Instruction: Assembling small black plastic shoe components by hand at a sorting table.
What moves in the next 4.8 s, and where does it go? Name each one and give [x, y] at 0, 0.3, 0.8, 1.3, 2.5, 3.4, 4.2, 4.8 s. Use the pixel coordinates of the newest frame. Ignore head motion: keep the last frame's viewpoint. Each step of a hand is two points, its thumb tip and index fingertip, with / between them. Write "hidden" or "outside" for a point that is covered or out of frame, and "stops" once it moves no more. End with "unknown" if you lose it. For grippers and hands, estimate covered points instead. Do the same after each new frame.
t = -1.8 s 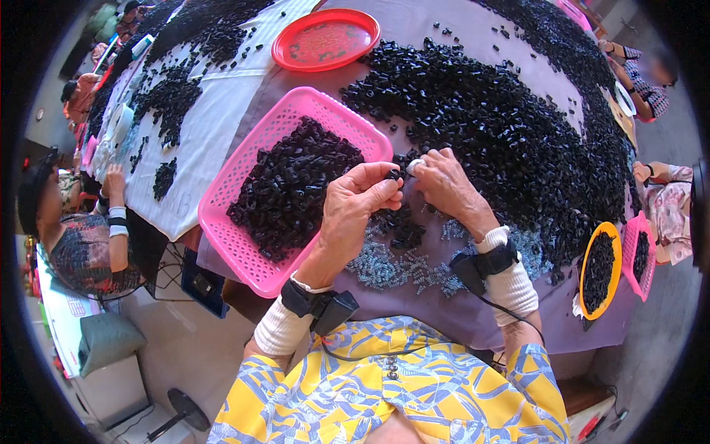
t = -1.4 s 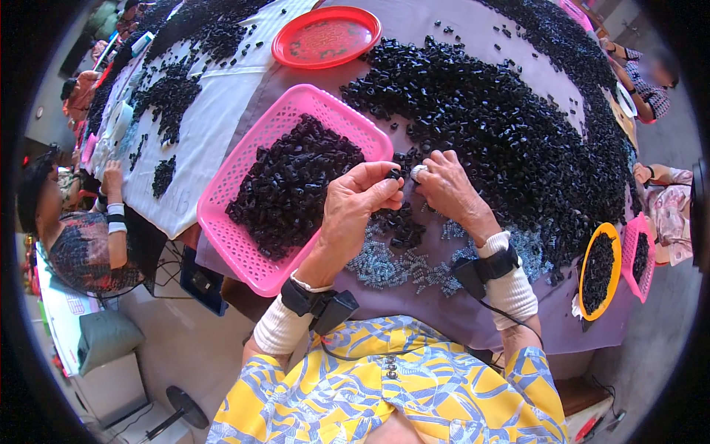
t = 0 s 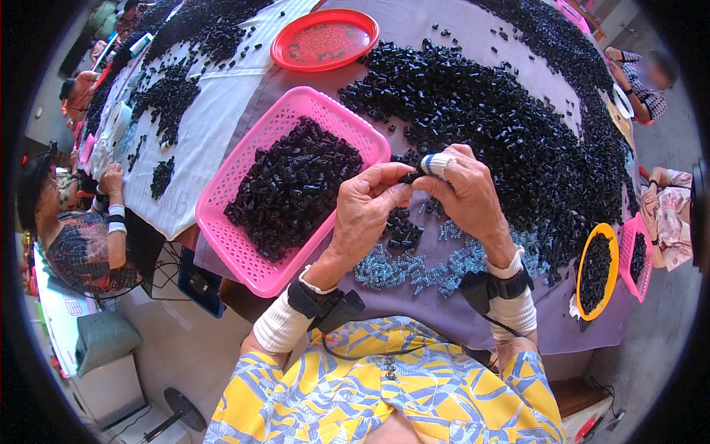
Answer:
small black plastic component: [407, 178] [408, 177] [406, 179] [406, 181] [406, 182] [405, 178] [398, 175] [392, 163]
left hand: [408, 186]/[410, 171] [407, 185]/[409, 171] [402, 186]/[408, 172] [400, 186]/[406, 172] [401, 191]/[409, 178] [396, 186]/[402, 171] [393, 182]/[399, 168] [383, 168]/[389, 156]

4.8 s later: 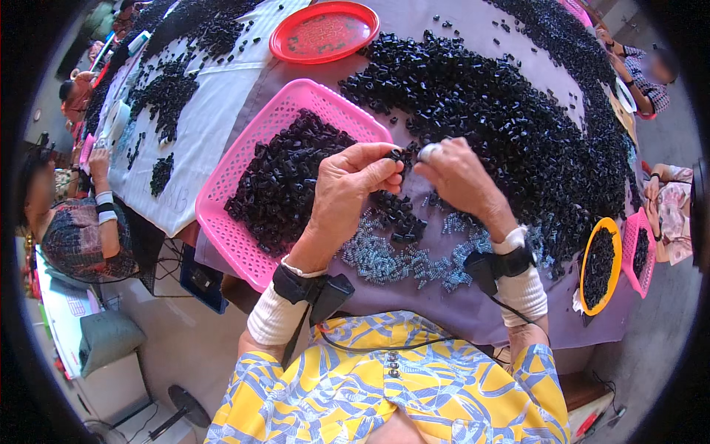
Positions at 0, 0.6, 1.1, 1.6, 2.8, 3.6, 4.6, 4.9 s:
small black plastic component: [395, 155] [386, 157] [404, 159] [403, 157] [410, 163] [413, 169] [422, 168] [420, 173]
left hand: [386, 161]/[393, 148] [379, 162]/[384, 150] [399, 164]/[404, 155] [394, 163]/[401, 153] [408, 170]/[410, 155] [408, 176]/[414, 161] [410, 169]/[419, 164] [405, 170]/[418, 177]
right hand: [418, 168]/[428, 166] [415, 164]/[416, 161] [421, 177]/[424, 161] [413, 178]/[423, 167] [427, 170]/[433, 168] [435, 181]/[433, 177] [411, 182]/[431, 171] [411, 185]/[430, 172]

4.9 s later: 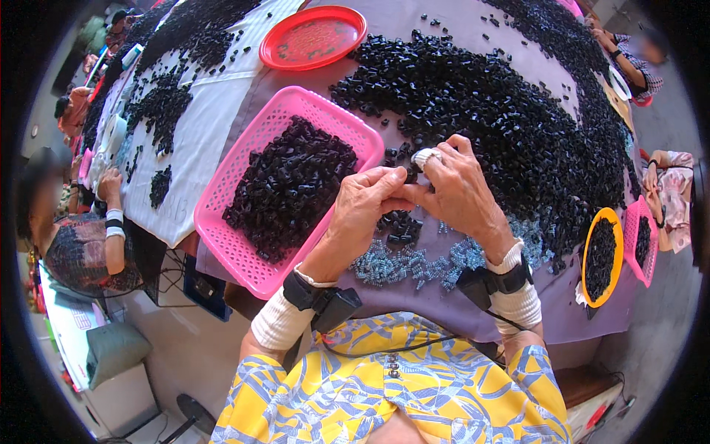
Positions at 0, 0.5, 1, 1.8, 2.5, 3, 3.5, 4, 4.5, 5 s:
small black plastic component: hidden hidden hidden hidden hidden hidden hidden hidden [421, 191] [401, 175]
left hand: [396, 172]/[410, 178] [398, 173]/[414, 182] [390, 174]/[405, 179] [391, 173]/[408, 182] [388, 172]/[403, 176] [266, 166]/[297, 178] [358, 157]/[376, 171] [377, 165]/[390, 179] [405, 183]/[408, 176] [392, 175]/[396, 171]
right hand: [402, 187]/[421, 173] [401, 186]/[423, 178] [395, 187]/[415, 175] [400, 190]/[416, 183] [400, 188]/[417, 175] [440, 179]/[447, 176] [412, 214]/[405, 210] [409, 214]/[407, 208] [427, 197]/[427, 172] [422, 186]/[423, 178]

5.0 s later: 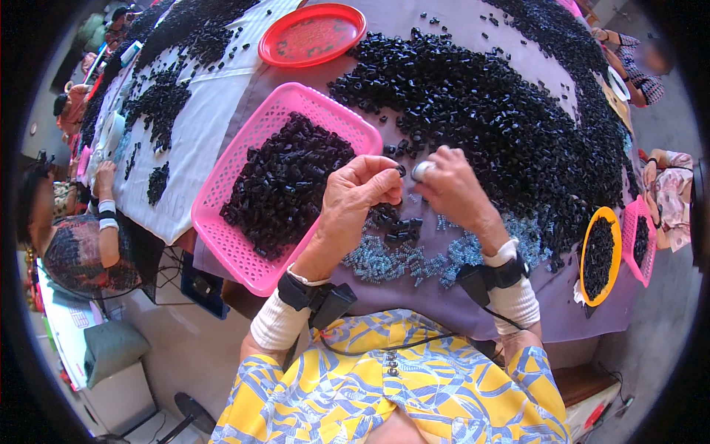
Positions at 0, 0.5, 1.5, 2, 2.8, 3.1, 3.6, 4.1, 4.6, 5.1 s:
small black plastic component: [401, 171] [403, 177] [407, 176] [380, 152] [393, 161] [406, 160] [409, 165] stops
left hand: [391, 171]/[395, 167] [393, 179]/[399, 170] [408, 185]/[411, 171] [379, 160]/[383, 149] [392, 168]/[395, 157] [406, 166]/[409, 154] [409, 173]/[410, 160] stops
right hand: [420, 183]/[421, 175] [418, 185]/[423, 176] [415, 173]/[418, 158] [426, 156]/[425, 150] [424, 158]/[419, 153] [422, 165]/[417, 157] [425, 175]/[428, 165] [423, 171]/[430, 157] [420, 171]/[427, 165] [423, 174]/[431, 172]

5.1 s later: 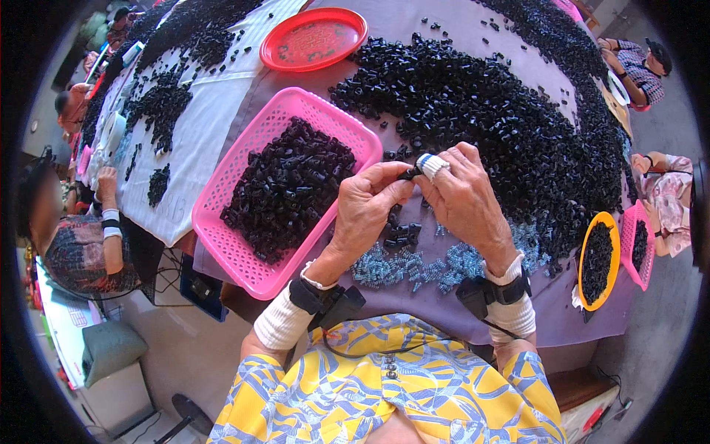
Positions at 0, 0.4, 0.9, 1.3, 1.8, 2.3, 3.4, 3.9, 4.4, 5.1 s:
right hand: [422, 180]/[430, 179] [423, 182]/[430, 181] [420, 185]/[428, 188] [421, 184]/[428, 189] [418, 181]/[428, 185] [420, 176]/[430, 178] [419, 177]/[426, 172] [427, 174]/[437, 164] [420, 177]/[428, 168] [421, 175]/[427, 170]

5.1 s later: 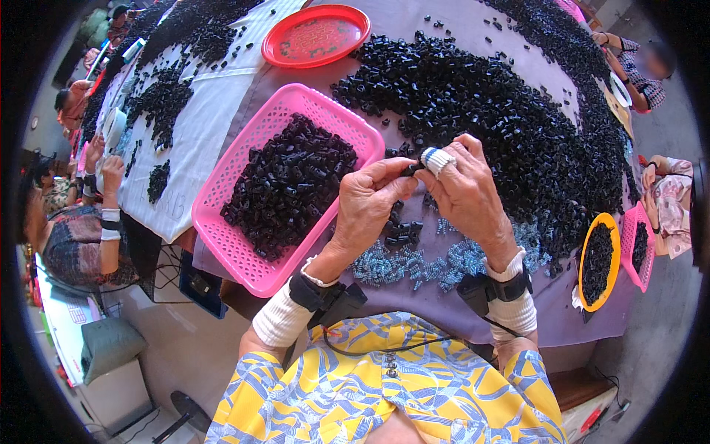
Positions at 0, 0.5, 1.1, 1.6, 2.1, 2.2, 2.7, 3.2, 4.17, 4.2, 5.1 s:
left hand: [409, 181]/[412, 163] [410, 184]/[414, 167] [403, 190]/[413, 172] [403, 183]/[410, 168] [400, 174]/[411, 168] [397, 171]/[411, 172] [399, 176]/[412, 180] [398, 178]/[409, 182] [395, 170]/[410, 177] [392, 168]/[407, 174] [369, 168]/[382, 172]
right hand: [423, 172]/[430, 167] [431, 182]/[432, 179] [431, 190]/[432, 191] [427, 179]/[428, 182] [406, 181]/[422, 171] [405, 181]/[421, 171] [409, 186]/[423, 177] [403, 197]/[422, 185] [404, 185]/[426, 174] [405, 184]/[427, 171] [435, 171]/[435, 170]

